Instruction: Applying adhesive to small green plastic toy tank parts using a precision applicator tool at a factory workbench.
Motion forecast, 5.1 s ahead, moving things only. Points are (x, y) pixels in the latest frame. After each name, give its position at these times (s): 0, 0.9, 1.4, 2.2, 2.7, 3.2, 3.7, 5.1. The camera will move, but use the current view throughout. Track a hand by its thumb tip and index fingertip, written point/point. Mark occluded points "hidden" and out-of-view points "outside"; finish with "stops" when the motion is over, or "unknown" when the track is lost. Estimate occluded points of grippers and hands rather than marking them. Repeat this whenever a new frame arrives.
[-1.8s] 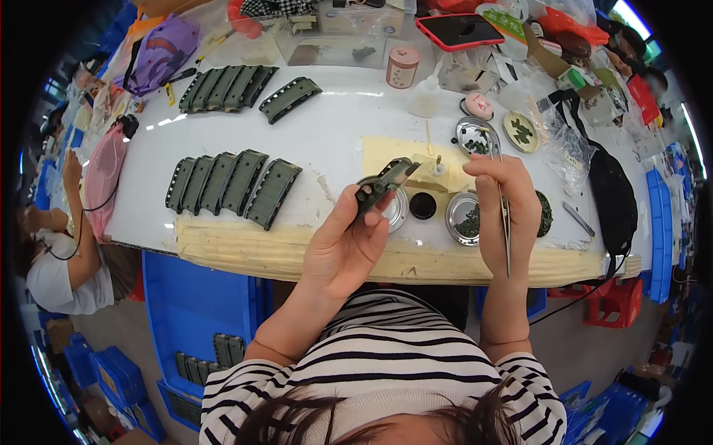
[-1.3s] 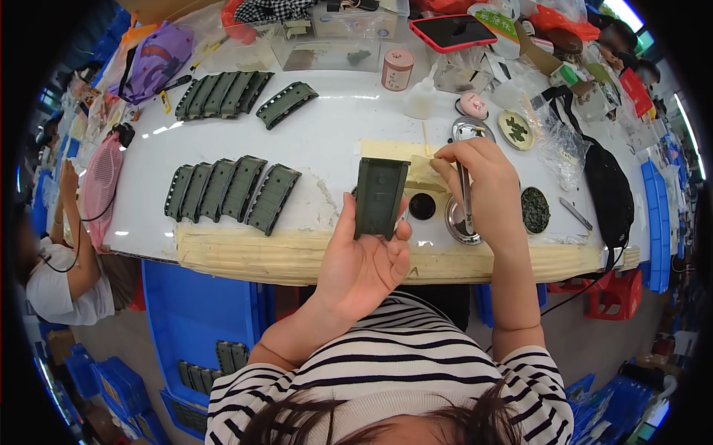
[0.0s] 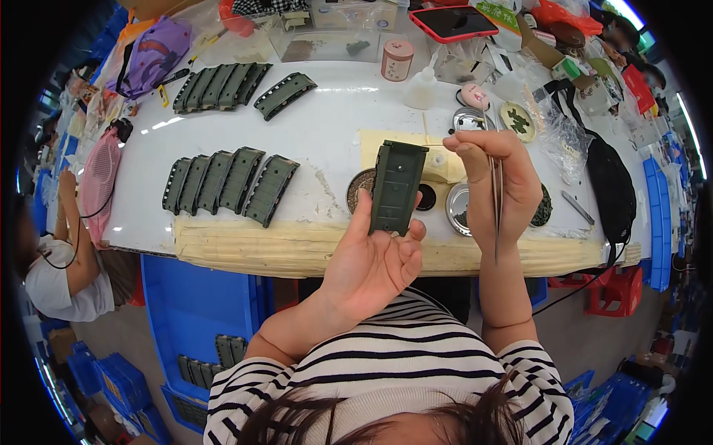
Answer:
green toy tank chassis: (397, 187) (395, 189) (395, 190) (381, 202) (398, 221) (386, 250) (398, 263) (389, 250)
metal tweezers: (495, 191) (477, 191) (498, 194) (482, 224) (470, 242) (554, 229) (518, 191) (514, 189)
thin glue applicator needle: (438, 145) (437, 156) (452, 153) (447, 158) stops
left hand: (361, 193)/(417, 196) (358, 194)/(413, 195) (361, 192)/(409, 195) (370, 229)/(349, 205) (397, 249)/(389, 207) (385, 271)/(393, 240) (402, 282)/(404, 237) (395, 267)/(394, 229)
right hand: (454, 146)/(460, 137) (448, 159)/(451, 151) (461, 156)/(474, 147) (435, 206)/(454, 178) (425, 239)/(441, 207) (559, 201)/(544, 177) (512, 175)/(515, 173) (511, 170)/(517, 165)

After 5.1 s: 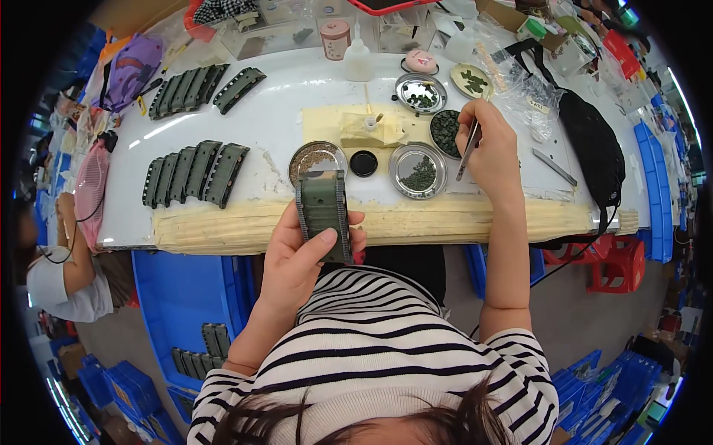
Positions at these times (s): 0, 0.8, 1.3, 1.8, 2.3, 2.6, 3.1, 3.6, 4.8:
green toy tank chassis: (324, 216) (350, 184) (330, 177) (346, 180) (354, 181) (353, 181) (340, 185) (336, 189) (342, 182)
metal tweezers: (469, 147) (479, 176) (400, 205) (423, 189) (411, 178) (412, 192) (476, 186) (535, 189) (404, 204)
left hand: (329, 232)/(330, 195) (358, 203)/(372, 196) (334, 180)/(351, 187) (354, 196)/(335, 143) (353, 197)/(336, 143) (351, 199)/(336, 146) (341, 200)/(325, 147) (339, 193)/(332, 152) (338, 176)/(354, 187)
right hand: (463, 128)/(468, 121) (432, 164)/(454, 167) (358, 191)/(368, 187) (390, 167)/(393, 145) (389, 156)/(389, 138) (392, 173)/(383, 146) (448, 157)/(446, 134) (525, 169)/(526, 159) (366, 188)/(362, 170)

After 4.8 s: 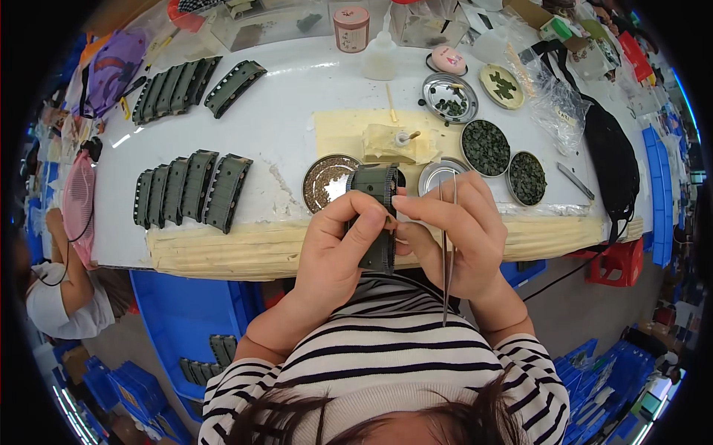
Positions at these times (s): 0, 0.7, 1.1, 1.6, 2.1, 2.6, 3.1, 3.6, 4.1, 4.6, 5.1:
green toy tank chassis: (374, 216) (377, 217) (389, 225) (391, 222) (389, 226) (382, 232) (376, 221) (366, 235) (366, 242) stops
metal tweezers: (448, 247) (460, 244) (441, 234) (443, 251) (441, 243) (447, 244) (471, 176) (448, 169) (489, 213) (474, 211) (486, 198)
thin glue applicator needle: (412, 136) (412, 136) (412, 136) (412, 136) (412, 136) (412, 136) (412, 136) (408, 133) (415, 178) (405, 180) (431, 151)
left hand: (371, 209)/(388, 220) (388, 221)/(382, 178) (391, 243)/(373, 167) (386, 239)/(372, 164) (387, 241)/(375, 166) (399, 237)/(383, 165) (380, 234)/(382, 186) (341, 203)/(385, 184) (342, 201)/(393, 187) (348, 201)/(399, 189) (339, 202)/(391, 183)
right hand: (402, 222)/(403, 209) (416, 217)/(425, 204) (409, 206)/(414, 188) (416, 224)/(410, 201) (404, 221)/(410, 200) (399, 224)/(407, 204) (442, 139)/(446, 120) (412, 138)/(421, 126) (444, 165)/(447, 152) (427, 166)/(427, 160) (444, 145)/(447, 142)

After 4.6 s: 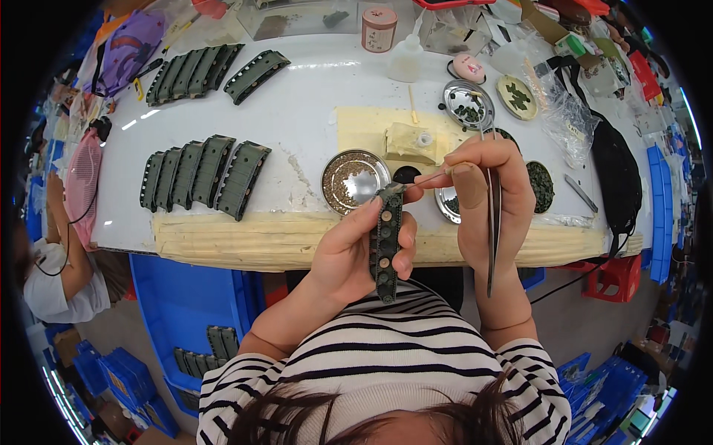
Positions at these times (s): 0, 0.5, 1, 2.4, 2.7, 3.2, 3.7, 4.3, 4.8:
green toy tank chassis: (385, 240) (383, 238) (374, 210) (377, 208) (370, 213) (234, 176) (241, 175) stops
green toy tank chassis: (256, 76) (256, 76) (256, 76) (256, 76) (256, 76) (256, 76) (256, 76) (330, 178) (370, 220)
metal tweezers: (492, 211) (503, 201) (503, 198) (453, 176) (460, 173) (498, 226) (512, 236) (473, 229) (443, 269)
thin glue applicator needle: (432, 177) (457, 152) (454, 143) (429, 133) (425, 128) stops
left hand: (368, 196)/(418, 188) (360, 196)/(412, 181) (379, 228)/(355, 162) (345, 212)/(384, 175) (335, 210)/(377, 175) (248, 187)/(219, 156) (240, 138)/(213, 107) (303, 217)/(318, 146) (319, 210)/(357, 166)
right hand: (452, 166)/(451, 160) (467, 148)/(469, 145) (455, 142)/(473, 136) (438, 133)/(445, 126) (431, 138)/(444, 115) (464, 170)/(478, 154) (477, 194)/(492, 169) (407, 265)/(447, 220) (377, 282)/(437, 253)

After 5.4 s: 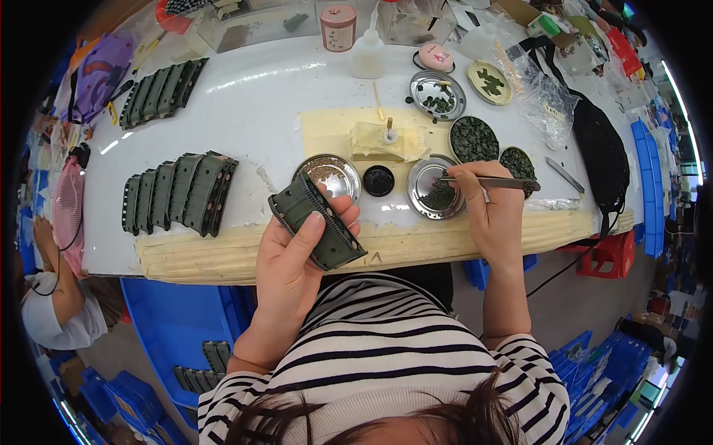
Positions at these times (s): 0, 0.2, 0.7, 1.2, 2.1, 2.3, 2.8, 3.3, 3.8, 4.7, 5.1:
green toy tank chassis: (316, 222) (316, 226) (369, 234) (338, 216) (335, 212) (309, 207) (288, 213) (305, 211) (308, 212) (309, 214) (313, 215)
metal tweezers: (488, 181) (483, 180) (469, 218) (450, 240) (449, 223) (461, 196) (442, 194) (443, 241) (434, 237) (430, 249) (438, 254)
left hand: (313, 214)/(316, 185) (314, 218)/(294, 171) (357, 218)/(383, 226) (340, 216)/(355, 220) (343, 216)/(355, 203) (317, 213)/(295, 157) (279, 212)/(279, 170) (296, 199)/(302, 176) (303, 201)/(304, 178) (303, 201)/(304, 178) (310, 205)/(307, 178)
right hand: (456, 174)/(457, 175) (451, 174)/(453, 176) (428, 219)/(407, 214) (397, 230)/(381, 213) (408, 211)/(387, 201) (428, 180)/(409, 180) (398, 185)/(396, 180) (396, 234)/(380, 219) (399, 234)/(371, 215) (394, 235)/(370, 222) (389, 236)/(373, 226)

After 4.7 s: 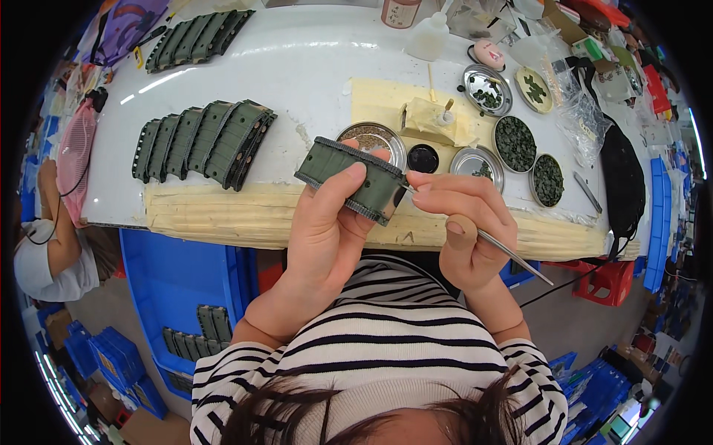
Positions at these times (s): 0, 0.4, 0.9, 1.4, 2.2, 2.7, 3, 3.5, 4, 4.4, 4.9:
green toy tank chassis: (351, 180) (355, 182) (357, 184) (365, 188) (364, 188) (366, 189) (361, 189) (361, 189) (360, 189) (339, 159) (338, 126)
metal tweezers: (481, 234) (484, 241) (480, 256) (478, 264) (477, 269) (477, 268) (481, 265) (475, 269) (475, 265) (509, 250) (501, 268)
left hand: (350, 165)/(349, 144) (357, 170)/(353, 143) (358, 174)/(356, 144) (362, 175)/(362, 147) (363, 177)/(363, 146) (364, 178)/(364, 148) (361, 183)/(357, 146) (361, 180)/(359, 147) (358, 180)/(359, 149) (300, 147)/(341, 108) (271, 117)/(353, 123)
right hand: (453, 213)/(421, 197) (437, 215)/(425, 201) (431, 237)/(426, 212) (437, 243)/(431, 212) (431, 264)/(431, 219) (444, 247)/(434, 219) (450, 248)/(433, 217) (455, 265)/(432, 221) (434, 231)/(428, 216) (508, 272)/(473, 213) (460, 299)/(451, 223)

